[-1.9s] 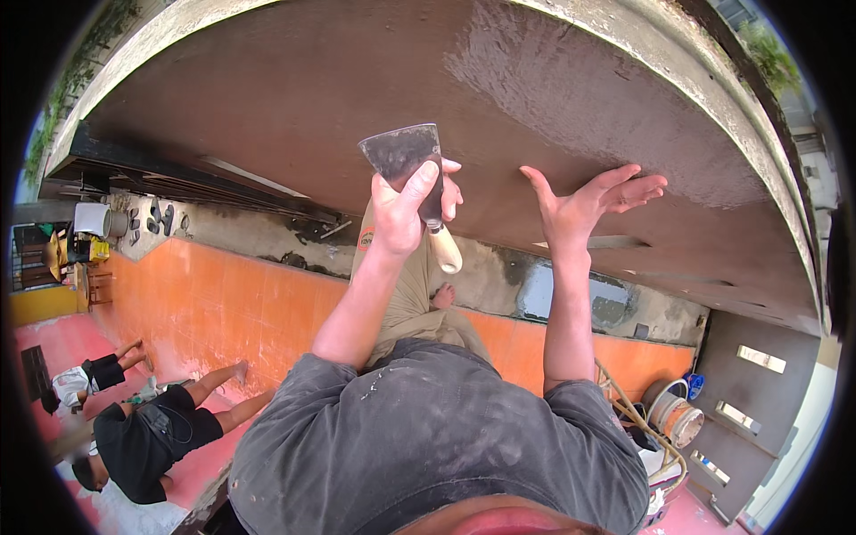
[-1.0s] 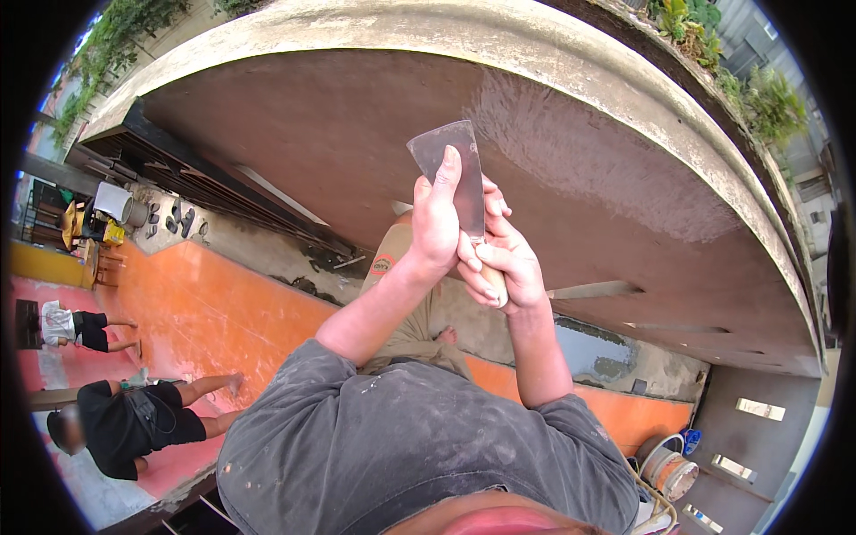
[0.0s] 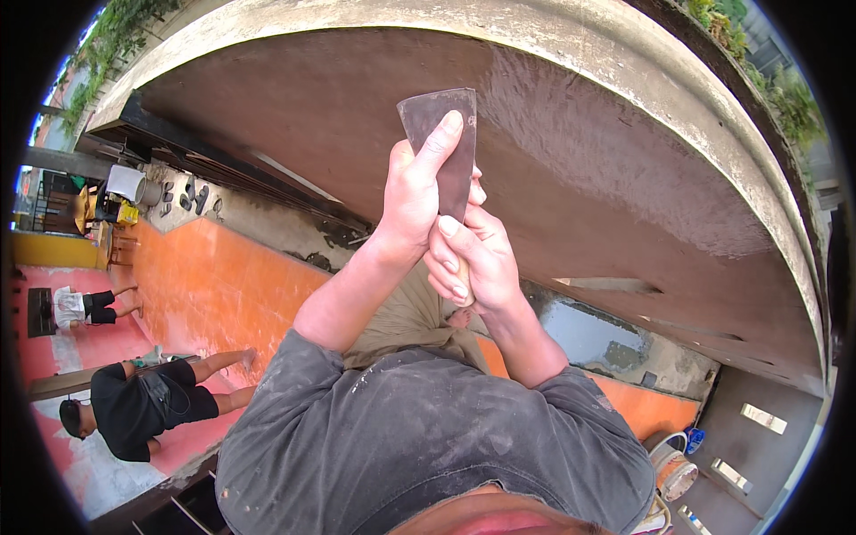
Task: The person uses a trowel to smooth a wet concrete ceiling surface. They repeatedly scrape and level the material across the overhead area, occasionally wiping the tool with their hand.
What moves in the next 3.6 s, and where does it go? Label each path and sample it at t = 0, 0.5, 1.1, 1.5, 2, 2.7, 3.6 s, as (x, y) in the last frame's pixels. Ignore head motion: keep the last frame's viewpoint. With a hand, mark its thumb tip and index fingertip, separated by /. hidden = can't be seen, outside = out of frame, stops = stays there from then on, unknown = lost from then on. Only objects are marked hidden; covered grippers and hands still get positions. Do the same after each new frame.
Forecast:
metal scraper with wooden handle: (452, 171) (447, 155) (452, 159) (460, 171) (455, 170) (454, 147) (461, 157)
left hand: (443, 110)/(464, 164) (435, 93)/(458, 147) (447, 101)/(464, 152) (458, 105)/(473, 155) (451, 105)/(468, 152) (449, 86)/(468, 127) (461, 92)/(478, 136)
right hand: (449, 215)/(440, 233) (449, 209)/(437, 222) (455, 209)/(440, 218) (459, 213)/(444, 225) (451, 207)/(434, 218) (458, 192)/(437, 198) (459, 202)/(440, 211)

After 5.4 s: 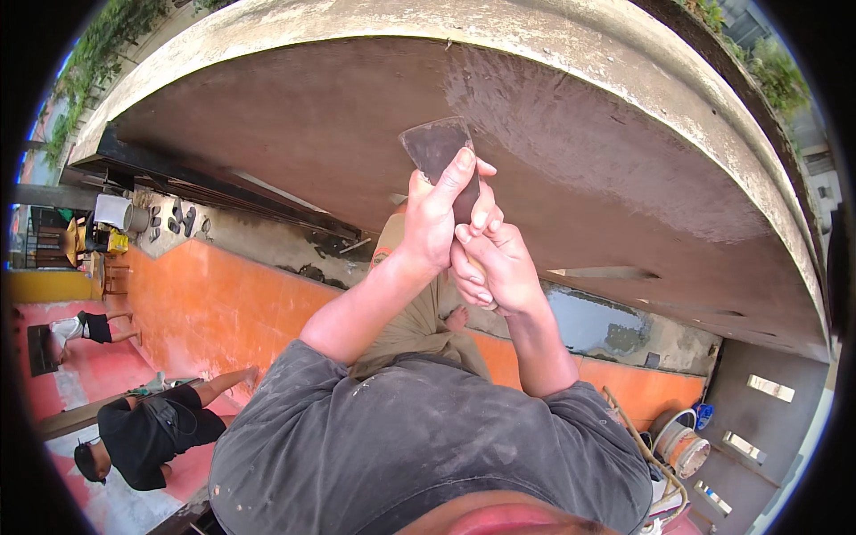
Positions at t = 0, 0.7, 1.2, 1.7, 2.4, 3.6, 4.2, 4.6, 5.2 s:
metal scraper with wooden handle: (457, 185) (492, 217) (552, 241) (528, 221) (513, 207) (488, 170) (490, 170) (494, 196) (457, 181)
left hand: (458, 153)/(483, 174) (496, 187)/(515, 204) (554, 196)/(574, 240) (530, 167)/(549, 219) (509, 147)/(537, 205) (486, 83)/(527, 156) (470, 97)/(521, 140) (407, 179)/(415, 158) (453, 155)/(464, 141)
right hand: (464, 237)/(471, 273) (499, 248)/(482, 253) (541, 271)/(531, 268) (498, 257)/(502, 258) (478, 256)/(494, 258) (449, 215)/(463, 219) (468, 223)/(460, 213) (500, 230)/(473, 194) (453, 212)/(431, 187)

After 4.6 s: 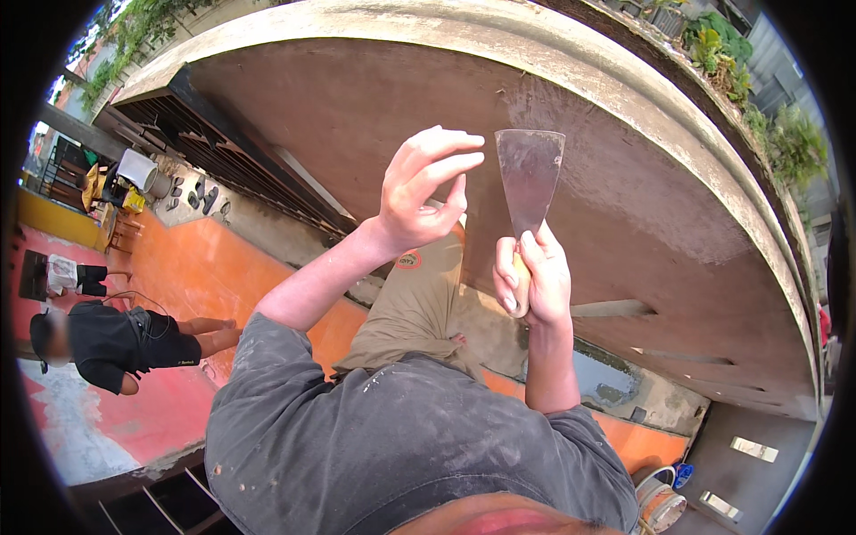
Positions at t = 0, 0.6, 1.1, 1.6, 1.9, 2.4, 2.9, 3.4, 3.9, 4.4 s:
metal scraper with wooden handle: (527, 203) (498, 187) (479, 168) (480, 169) (480, 165) (487, 155) (490, 163) (498, 156) (488, 172) (490, 168)
left hand: (459, 176)/(474, 157) (499, 165)/(510, 154) (475, 152)/(489, 136) (475, 143)/(488, 130) (473, 131)/(492, 125) (483, 121)/(502, 115) (480, 139)/(500, 133) (489, 134)/(508, 128) (482, 135)/(499, 132) (484, 130)/(500, 125)
right hand: (528, 231)/(509, 200) (490, 213)/(474, 191) (461, 202)/(447, 185) (461, 196)/(448, 176) (465, 193)/(452, 177) (474, 183)/(460, 165) (473, 198)/(463, 183) (481, 198)/(468, 182) (473, 205)/(460, 182) (476, 198)/(462, 177)

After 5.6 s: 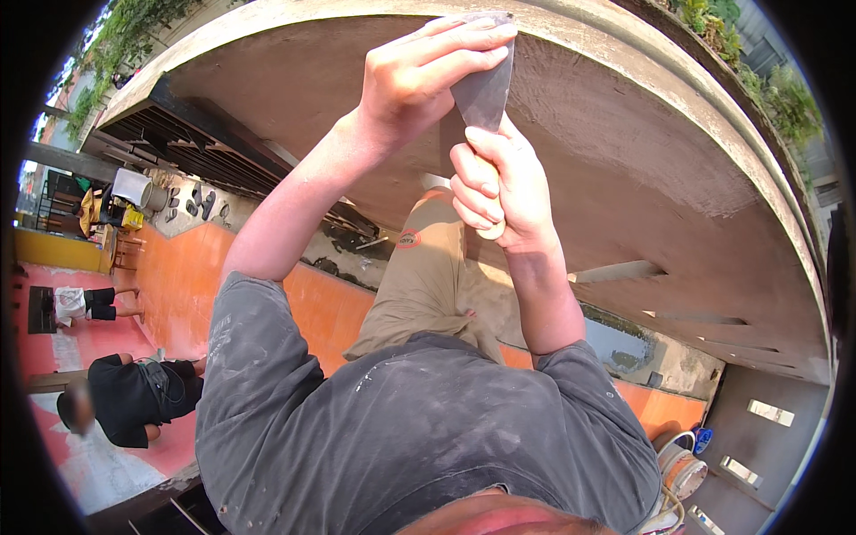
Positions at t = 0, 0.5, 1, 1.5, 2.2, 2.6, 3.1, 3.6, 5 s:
metal scraper with wooden handle: (483, 94) (499, 152) (495, 167) (554, 182) (571, 204) (573, 230) (558, 261) (533, 241) (542, 175)
left hand: (472, 68)/(492, 62) (496, 130)/(506, 117) (501, 157)/(505, 142) (484, 181)/(505, 171) (545, 234)/(560, 216) (547, 248)/(564, 236) (533, 287)/(553, 269) (504, 268)/(527, 252) (404, 151)/(380, 89)
right hand: (473, 138)/(459, 120) (489, 178)/(476, 156) (487, 198)/(470, 181) (541, 215)/(529, 184) (559, 233)/(545, 206) (564, 261)/(547, 235) (547, 293)/(531, 265) (513, 268)/(501, 243) (518, 210)/(548, 172)

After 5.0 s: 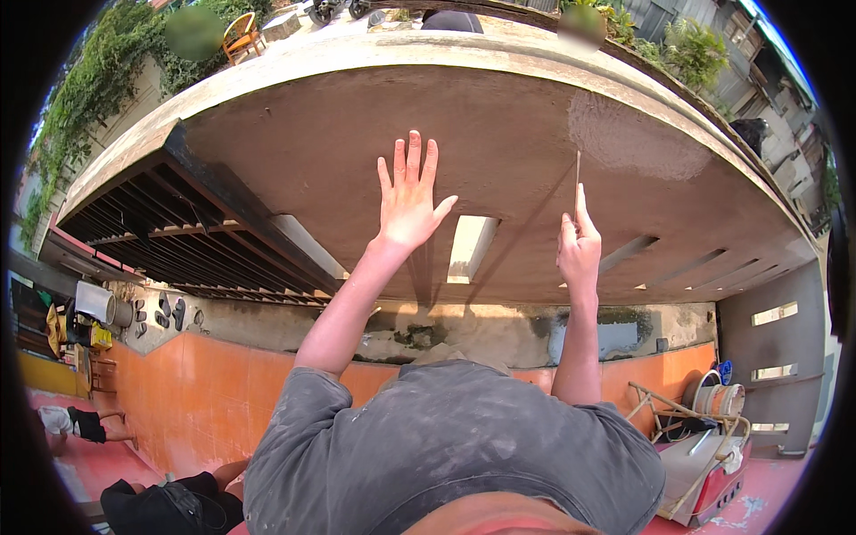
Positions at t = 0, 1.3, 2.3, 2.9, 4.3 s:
metal scraper with wooden handle: (578, 190) (566, 192) (579, 189) (569, 182) (534, 163)
right hand: (567, 222)/(580, 187) (564, 218)/(575, 183) (583, 207)/(564, 182) (569, 202)/(589, 176) (530, 193)/(548, 160)

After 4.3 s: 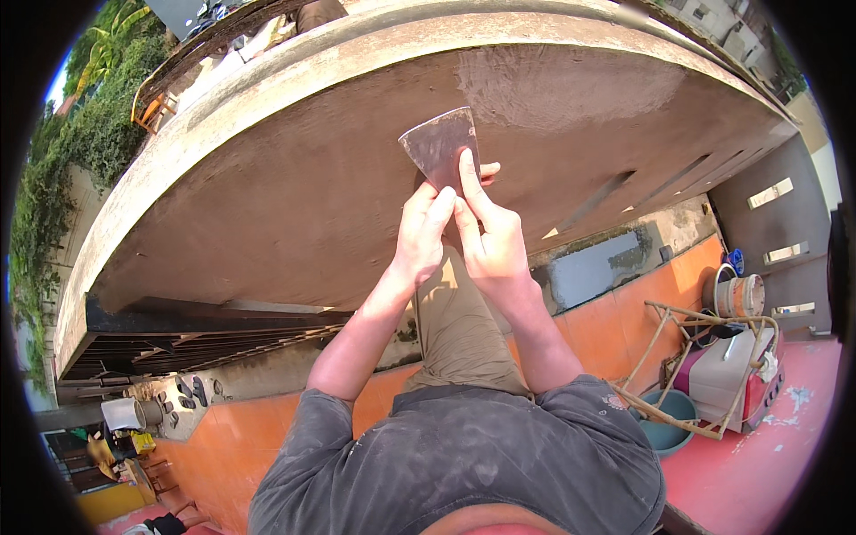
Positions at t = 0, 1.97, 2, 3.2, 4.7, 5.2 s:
metal scraper with wooden handle: (448, 163) (443, 188) (441, 191) (430, 127) (463, 153) (492, 166)
left hand: (445, 185)/(470, 159) (449, 155)/(470, 151) (447, 156)/(469, 152) (440, 93)/(473, 94) (470, 121)/(497, 130) (472, 148)/(491, 149)
right hand: (457, 204)/(465, 153) (469, 238)/(465, 233) (467, 241)/(462, 236) (463, 187)/(459, 184) (496, 198)/(476, 219) (520, 201)/(502, 204)

